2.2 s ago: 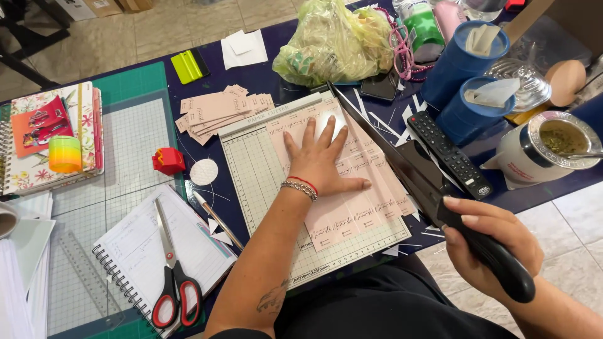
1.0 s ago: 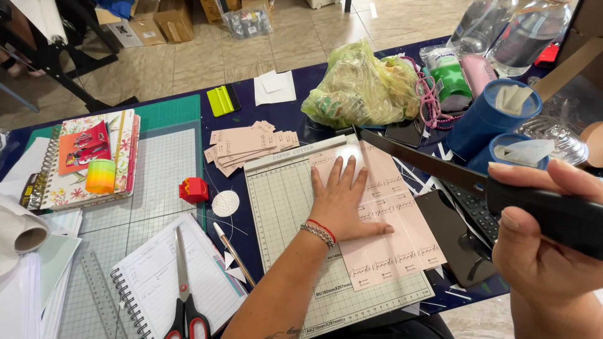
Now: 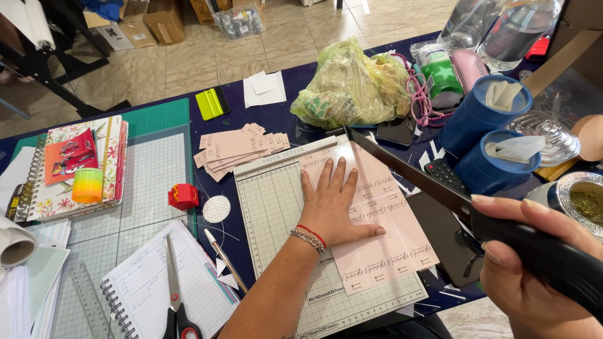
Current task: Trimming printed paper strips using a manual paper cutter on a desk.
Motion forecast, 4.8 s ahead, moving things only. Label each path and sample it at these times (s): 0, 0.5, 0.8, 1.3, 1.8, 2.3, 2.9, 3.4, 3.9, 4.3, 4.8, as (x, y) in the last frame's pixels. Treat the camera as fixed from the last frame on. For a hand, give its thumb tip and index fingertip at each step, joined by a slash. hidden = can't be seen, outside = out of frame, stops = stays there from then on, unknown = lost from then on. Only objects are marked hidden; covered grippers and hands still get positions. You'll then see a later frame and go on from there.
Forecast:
black paper cutter blade arm: (476, 215) (473, 219) (475, 226) (474, 224) (474, 223) (462, 251) (413, 246) (483, 231) (479, 198) (473, 206) (471, 221)
pink printed paper sheet: (367, 215) (366, 213) (366, 214) (364, 215) (364, 214) (364, 214) (358, 215) (363, 219) (377, 213) (380, 210) (380, 208)
left hand: (385, 231)/(354, 169) (385, 230)/(355, 169) (385, 229)/(355, 168) (386, 229)/(356, 168) (386, 229)/(355, 168) (387, 232)/(355, 169) (390, 234)/(358, 171) (376, 239)/(349, 178) (389, 238)/(365, 175) (392, 231)/(366, 170) (391, 229)/(365, 169)
right hand: (496, 241)/(536, 204) (492, 251)/(521, 214) (495, 251)/(537, 220) (498, 254)/(541, 222) (498, 253)/(542, 223) (480, 291)/(499, 263) (431, 329)/(447, 321) (493, 262)/(539, 224) (503, 225)/(555, 180) (496, 237)/(544, 189) (527, 234)/(488, 211)

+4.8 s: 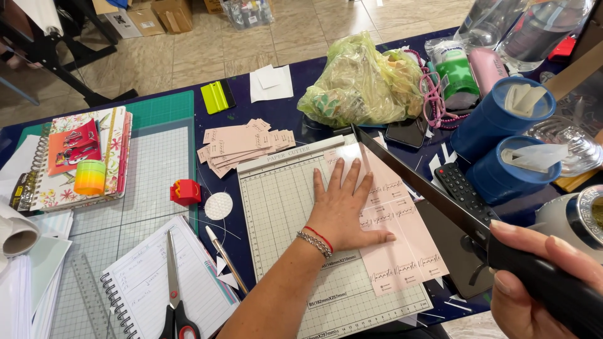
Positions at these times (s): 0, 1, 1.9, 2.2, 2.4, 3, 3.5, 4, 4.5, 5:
black paper cutter blade arm: (481, 235) (484, 245) (485, 246) (485, 247) (478, 257) (429, 263) (507, 216) (491, 227) (482, 241) (478, 244)
pink printed paper sheet: (384, 215) (384, 214) (380, 211) (380, 212) (380, 213) (372, 215) (389, 223) (395, 213) stops
left hand: (395, 238)/(370, 173) (395, 236)/(372, 172) (394, 235)/(370, 172) (395, 235)/(370, 173) (395, 237)/(371, 173) (397, 236)/(373, 170) (382, 244)/(367, 185) (390, 235)/(372, 180) stops
right hand: (540, 254)/(499, 226) (502, 279)/(550, 242) (500, 280)/(552, 245) (501, 280)/(553, 247) (495, 296)/(539, 264) (447, 332)/(462, 329) (512, 232)/(586, 191) (513, 247)/(548, 216) (501, 263)/(512, 234) (497, 268)/(518, 235)

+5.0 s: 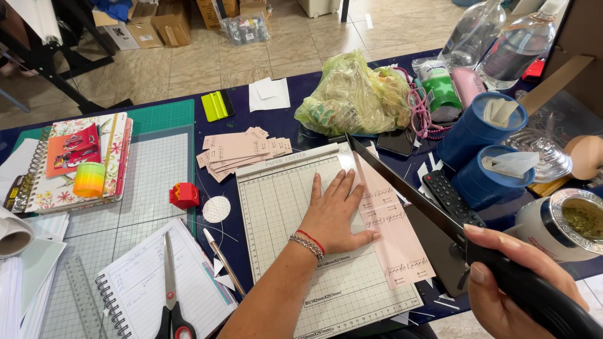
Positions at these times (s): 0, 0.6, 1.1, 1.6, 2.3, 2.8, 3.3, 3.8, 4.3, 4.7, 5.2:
black paper cutter blade arm: (462, 240) (460, 243) (463, 247) (462, 245) (413, 255) (443, 271) (432, 265) (414, 244) (411, 242) stops
pink printed paper sheet: (386, 217) (387, 215) (387, 216) (386, 215) (379, 217) (376, 222) (368, 211) (370, 198) stops
left hand: (381, 234)/(363, 184) (381, 232)/(363, 181) (385, 237)/(365, 185) (385, 237)/(365, 185) (387, 239)/(367, 185) (387, 242)/(360, 189) (384, 251)/(362, 212) (390, 235)/(369, 197) stops
right hand: (479, 261)/(496, 230) (478, 273)/(505, 240) (479, 276)/(504, 250) (479, 276)/(503, 249) (433, 327)/(443, 323) (452, 318)/(477, 314) (453, 307)/(473, 307) (440, 307)/(457, 320) stops

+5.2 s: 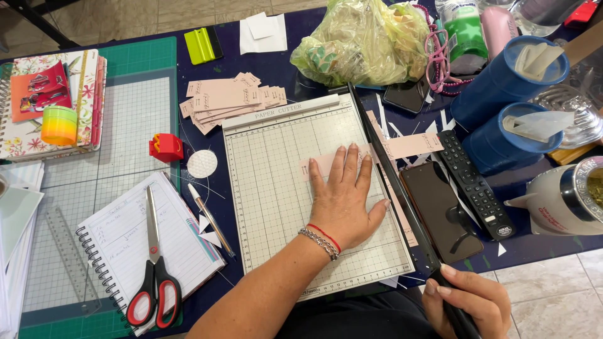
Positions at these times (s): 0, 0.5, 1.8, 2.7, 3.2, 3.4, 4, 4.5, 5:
black paper cutter blade arm: (407, 211) (412, 215) (408, 225) (414, 232) stops
pink printed paper sheet: (372, 155) (375, 160) (341, 163) (334, 187) (348, 196) (364, 277) (218, 111) (239, 89) (225, 90)
small pink printed card: hidden hidden (416, 151) (413, 109) (363, 183) (370, 272) (220, 111) (241, 89) hidden
long pink printed strip: (400, 207) (400, 207) (400, 207) (400, 207) (400, 207) (400, 207) (407, 165) (418, 163) (464, 126)
bunch of pink printed strips: hidden hidden hidden hidden hidden hidden hidden (403, 168) (425, 127)
bunch of white paper offcuts: hidden hidden hidden hidden hidden hidden (388, 123) (390, 121) (419, 102)
left hand: (388, 200)/(368, 157) (389, 200)/(369, 156) (388, 199)/(369, 156) (317, 210)/(288, 165) (361, 253)/(337, 192) (348, 307)/(347, 264) (228, 124)/(235, 114) (232, 96)/(234, 83) (347, 111)/(353, 94)
right hand: (428, 279)/(444, 294) (431, 278)/(444, 294) (421, 282)/(432, 277) (437, 124)/(433, 114) (366, 173)/(359, 152) (429, 167)/(424, 151) (391, 165)/(394, 142) (388, 162)/(397, 149) (419, 112)/(428, 101)

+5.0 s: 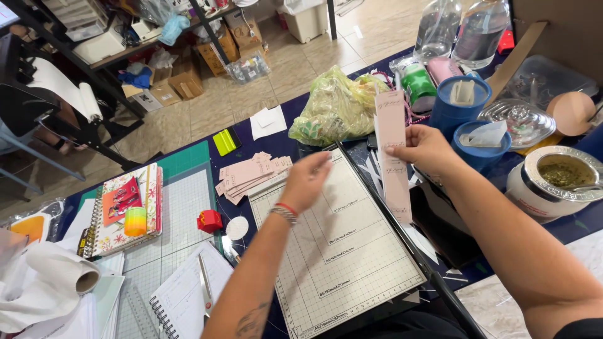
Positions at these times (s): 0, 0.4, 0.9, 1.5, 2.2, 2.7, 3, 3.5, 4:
long pink printed strip: (394, 157) (423, 149) (436, 149) (457, 149) (461, 189) (462, 166) (407, 175) (333, 205) (326, 249)
bunch of pink printed strips: (394, 162) (412, 151) (420, 153) (434, 151) (414, 172) (416, 152) (340, 171) (282, 220) (282, 220)
bunch of white paper offcuts: (380, 146) (390, 131) (390, 144) (386, 154) (387, 180) stops
left hand: (329, 165)/(331, 152) (399, 155)/(401, 148) (407, 159)/(402, 152) (409, 166)/(392, 158) (408, 131)/(400, 124) (423, 170)/(420, 160) (346, 187)/(346, 181) (338, 236)/(320, 196) (307, 274)/(312, 258)
right hand: (387, 152)/(392, 142) (403, 140)/(409, 133) (413, 139)/(420, 128) (431, 136)/(439, 123) (428, 159)/(431, 141) (433, 132)/(436, 121) (394, 145)/(403, 138) (341, 186)/(345, 172) (465, 305)/(446, 270)

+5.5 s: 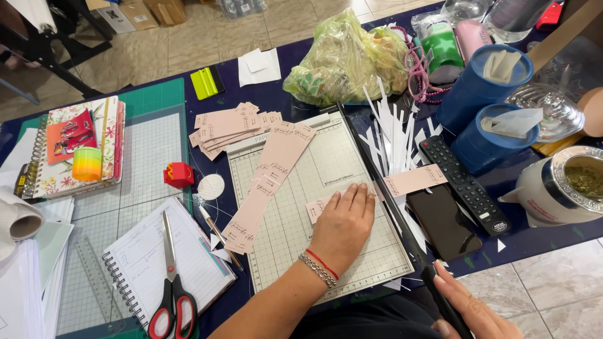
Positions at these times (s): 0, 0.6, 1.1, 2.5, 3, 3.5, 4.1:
black paper cutter blade arm: (400, 221) (398, 222) (396, 223) (399, 230) (416, 232) (424, 232) (425, 225)
long pink printed strip: (377, 190) (376, 191) (376, 193) (345, 200) (345, 212) (344, 207) (344, 207)
left hand: (360, 212)/(372, 195) (360, 211)/(371, 194) (359, 211)/(371, 194) (360, 211)/(371, 193) (348, 233)/(361, 225) (372, 182)/(354, 163) (367, 236)/(370, 226)
right hand: (439, 317)/(435, 275) (439, 313)/(434, 275) (442, 316)/(431, 277) (439, 314)/(434, 292) (446, 326)/(474, 293) (456, 302)/(506, 283) (457, 293)/(494, 275)

